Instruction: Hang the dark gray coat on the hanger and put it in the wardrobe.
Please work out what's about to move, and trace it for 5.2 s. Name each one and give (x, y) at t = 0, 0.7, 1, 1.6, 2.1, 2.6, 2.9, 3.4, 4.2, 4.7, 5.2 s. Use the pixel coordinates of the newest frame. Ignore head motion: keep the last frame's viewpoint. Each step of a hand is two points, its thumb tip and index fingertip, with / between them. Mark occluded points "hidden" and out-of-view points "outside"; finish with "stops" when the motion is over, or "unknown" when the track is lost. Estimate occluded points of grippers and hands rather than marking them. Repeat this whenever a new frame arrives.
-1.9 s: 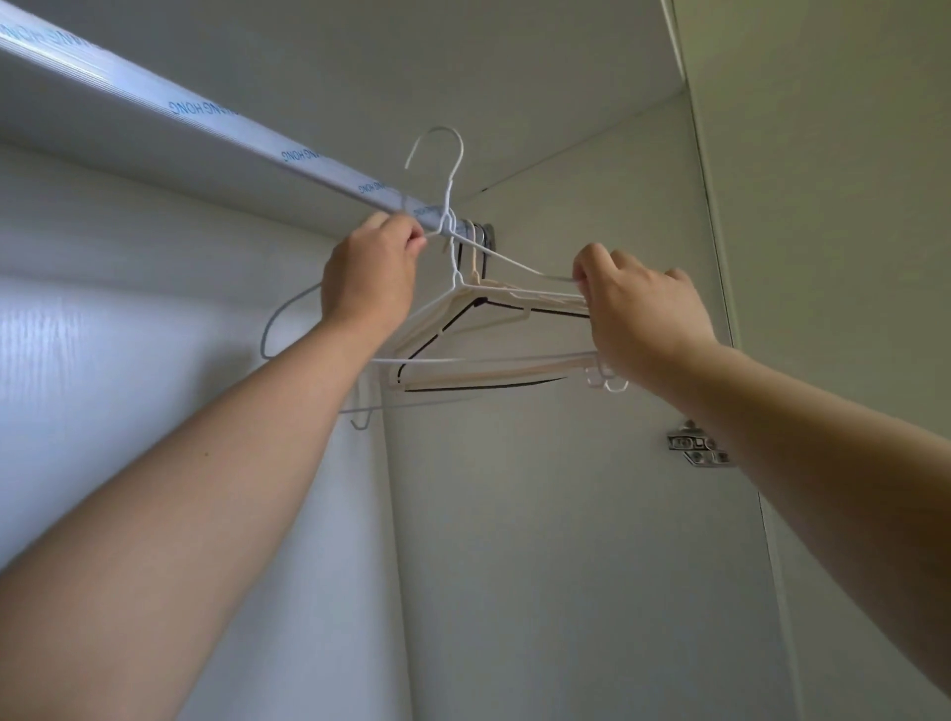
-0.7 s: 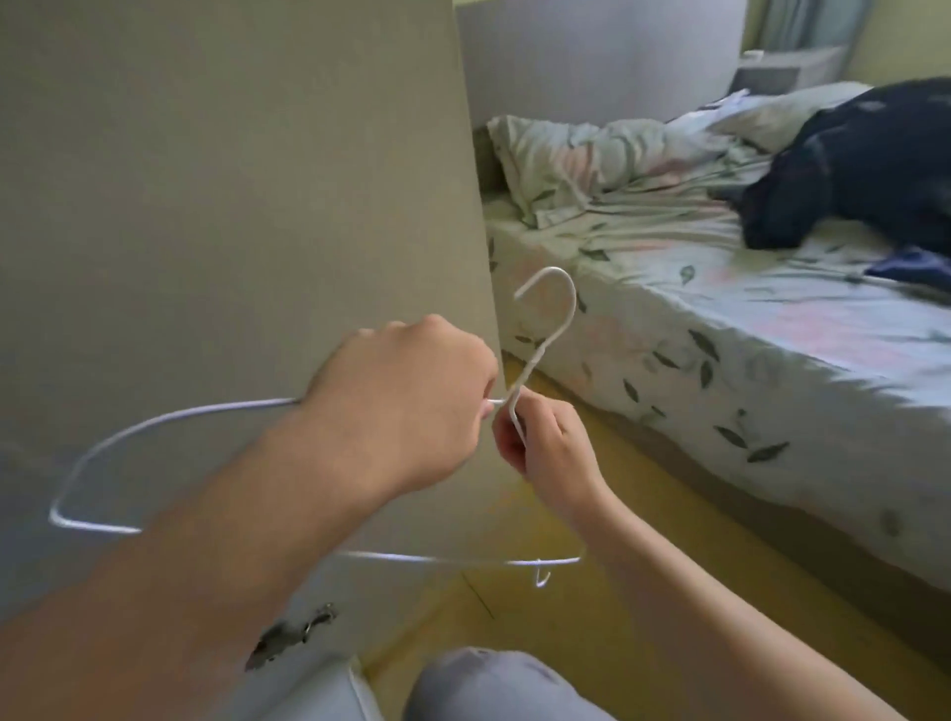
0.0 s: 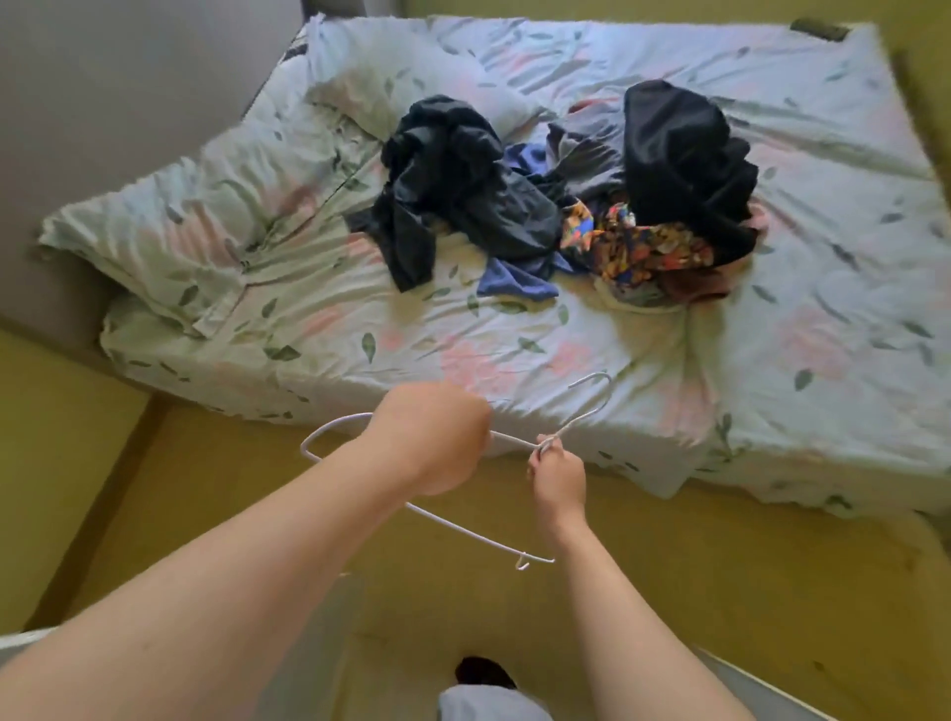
white wire hanger: (483, 476) (509, 295) (525, 238) (514, 217) (485, 221) (482, 229) (486, 232) (466, 160) (476, 122) (523, 58) outside
dark gray zip-up coat: (453, 186) (453, 186) (453, 186) (453, 186) (453, 186) (449, 181) (451, 170) (427, 127) (430, 144) (467, 88) (441, 93)
left hand: (475, 420)/(467, 431) (470, 261)/(471, 272) (481, 200)/(478, 192) (432, 240)/(405, 259) (422, 260)/(420, 260) (417, 265)/(422, 276) (428, 258)/(425, 266) (385, 182)/(400, 173) (398, 104)/(397, 112) outside outside
right hand: (546, 443)/(526, 456) (522, 262)/(528, 290) (519, 209)/(532, 236) (514, 199)/(508, 227) (490, 206)/(482, 229) (486, 218)/(477, 240) (491, 217)/(482, 241) (461, 141)/(456, 180) (463, 125)/(463, 128) (438, 101)/(494, 101) outside

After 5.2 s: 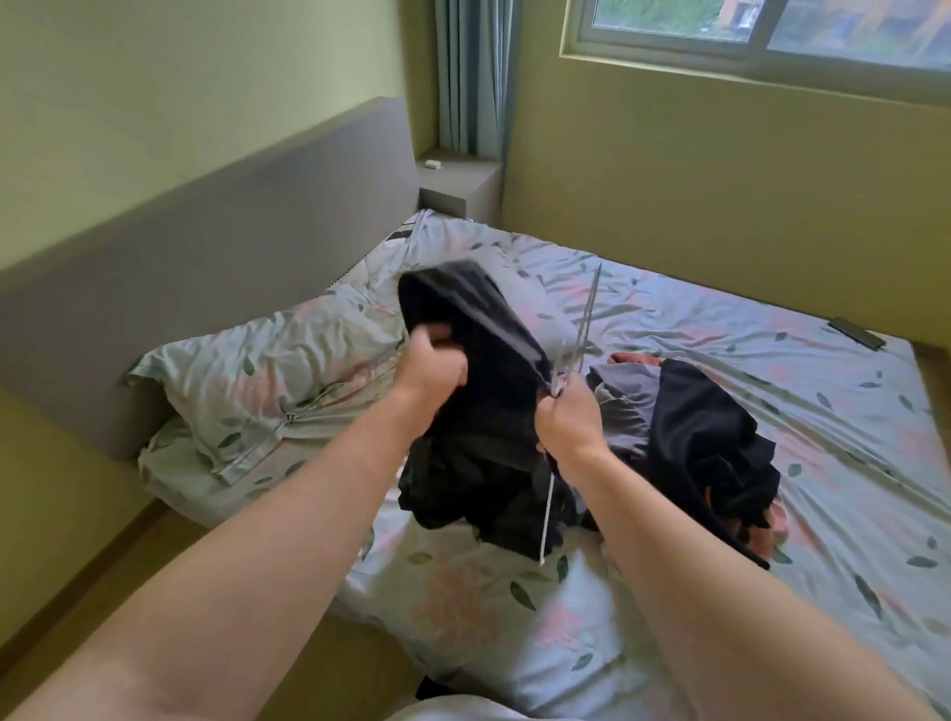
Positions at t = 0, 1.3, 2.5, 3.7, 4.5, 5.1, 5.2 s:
white wire hanger: (568, 401) (669, 409) (595, 316) (511, 455) (508, 452) (489, 401) (489, 389)
dark gray zip-up coat: (483, 416) (547, 441) (500, 472) (430, 482) (435, 475) (464, 443) (456, 438)
left hand: (462, 375)/(454, 340) (501, 312)/(517, 320) (475, 478)/(477, 414) (395, 350)/(391, 361) (407, 389)/(427, 385) (491, 367)/(484, 356) (494, 362)/(476, 353)
right hand: (548, 401)/(543, 399) (585, 413)/(620, 389) (581, 357)/(595, 346) (493, 413)/(513, 456) (489, 399)/(498, 440) (519, 304)/(507, 390) (516, 306)/(497, 385)

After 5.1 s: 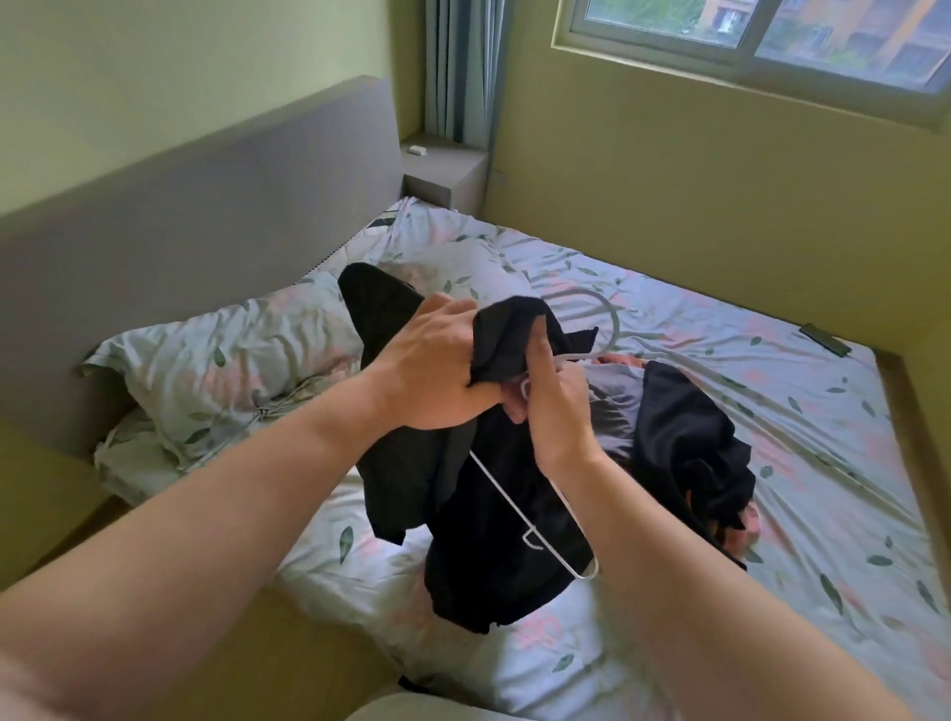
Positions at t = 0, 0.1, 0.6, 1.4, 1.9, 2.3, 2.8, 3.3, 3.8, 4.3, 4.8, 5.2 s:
white wire hanger: (498, 416) (499, 404) (477, 405) (446, 427) (396, 369) (289, 398) (172, 603) outside hidden hidden hidden hidden
dark gray zip-up coat: (461, 453) (453, 449) (420, 437) (414, 453) (388, 434) (317, 410) (256, 642) outside outside hidden hidden hidden
left hand: (500, 380)/(491, 367) (503, 374)/(483, 363) (504, 351)/(466, 359) (483, 382)/(468, 290) (387, 316)/(372, 310) (260, 349)/(256, 330) (88, 554)/(29, 538) outside unknown
right hand: (535, 315)/(516, 404) (536, 319)/(504, 398) (500, 495)/(516, 489) (479, 302)/(462, 313) (481, 371)/(497, 384) (428, 267)/(443, 285) (243, 426)/(292, 440) outside unknown

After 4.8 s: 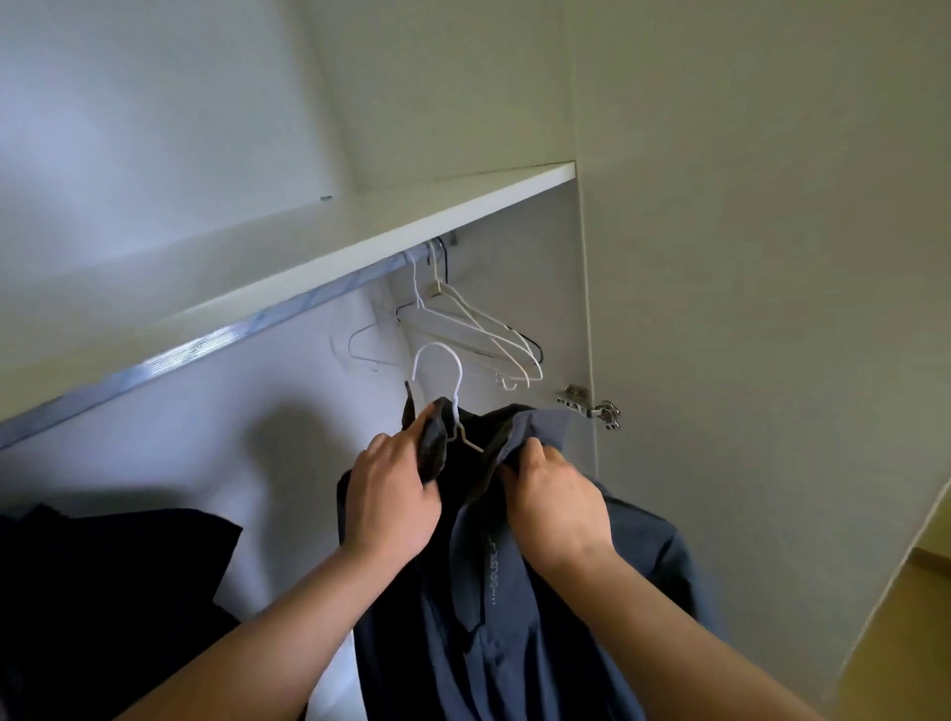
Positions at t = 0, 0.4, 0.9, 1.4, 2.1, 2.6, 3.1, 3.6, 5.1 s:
white wire hanger: (461, 446) (413, 377) (384, 295) (391, 328) (399, 333) stops
dark gray zip-up coat: (498, 580) (439, 481) (427, 436) (428, 454) (440, 474) (456, 464) (451, 467) (453, 479) (453, 490)
left hand: (423, 481)/(428, 428) (385, 381)/(374, 364) (366, 341)/(361, 317) (387, 378)/(351, 344) (411, 477)/(398, 473) (427, 561)/(412, 568) (425, 584)/(423, 596) (431, 586)/(432, 586) (440, 581)/(447, 576)
right hand: (514, 464)/(522, 464) (458, 393)/(458, 391) (415, 320)/(420, 315) (415, 355)/(438, 339) (421, 498)/(437, 502) (441, 560)/(458, 558) (437, 531)/(449, 529) (454, 532)/(457, 534) (435, 554)/(454, 550)

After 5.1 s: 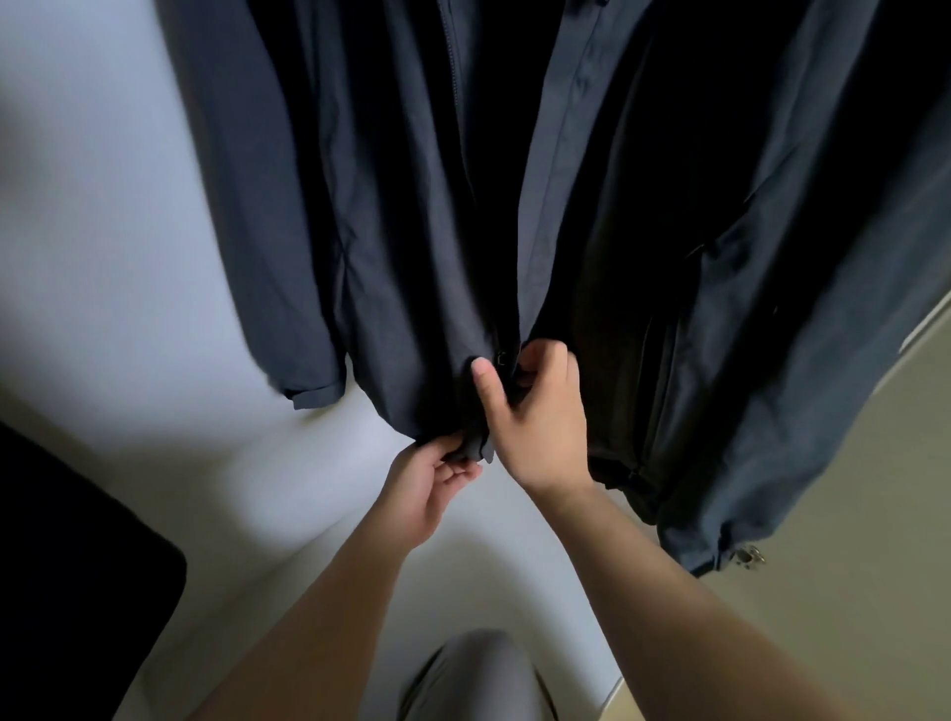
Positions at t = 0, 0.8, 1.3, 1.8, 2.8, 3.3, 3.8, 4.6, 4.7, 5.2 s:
dark gray zip-up coat: (535, 238) (551, 208) (587, 184) (591, 145) (597, 59) (583, 11) outside outside outside outside
left hand: (464, 437)/(477, 431) (547, 263)/(500, 298) (556, 395)/(514, 386) (528, 371)/(505, 384) (585, 172)/(554, 215) (556, 167)/(492, 202) outside outside outside outside
right hand: (479, 364)/(523, 366) (536, 365)/(539, 342) (571, 355)/(568, 343) (561, 355)/(559, 339) (653, 92)/(648, 67) outside outside unknown

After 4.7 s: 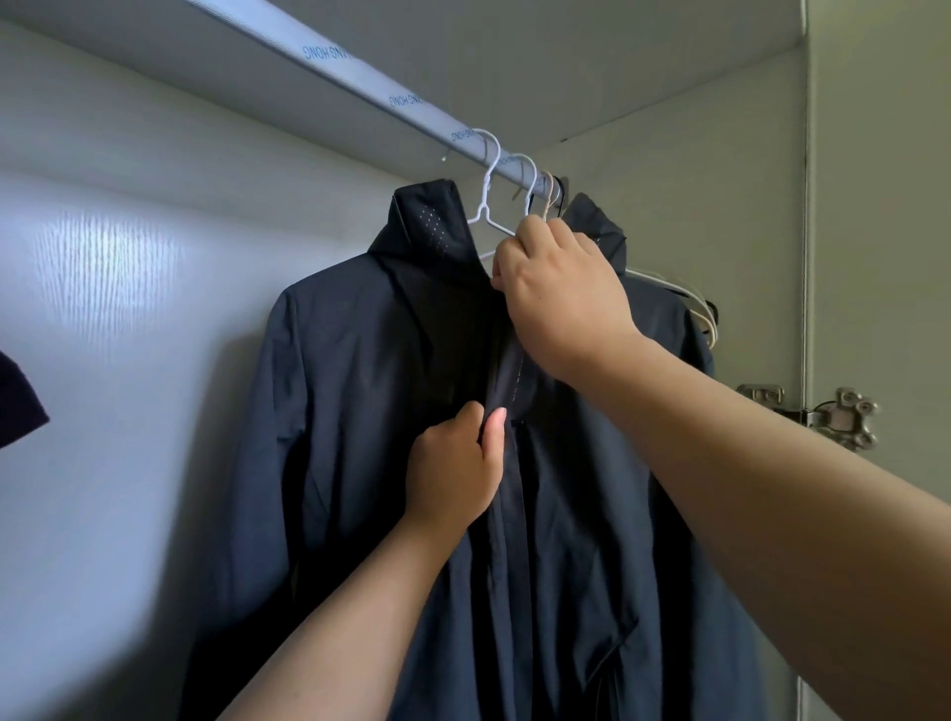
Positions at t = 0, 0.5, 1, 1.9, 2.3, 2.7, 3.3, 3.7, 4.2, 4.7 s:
dark gray zip-up coat: (490, 476) (489, 467) (488, 474) (507, 442) (495, 464) (495, 473) (500, 477) (484, 469) (496, 454) (484, 445)
left hand: (498, 410)/(475, 447) (505, 352)/(492, 352) (508, 360)/(485, 366) (467, 272)/(450, 308) (365, 262)/(371, 287) (356, 285)/(336, 299) (317, 305)/(320, 322) (301, 311)/(305, 319) (301, 260)/(300, 301) (353, 273)/(354, 284)
right hand: (523, 280)/(523, 280) (527, 300)/(516, 290) (502, 329)/(493, 340) (557, 211)/(545, 251) (559, 243)/(580, 265) (586, 256)/(597, 285) (621, 298)/(644, 276) (683, 285)/(669, 320) (667, 288)/(657, 294) (637, 268)/(635, 297)

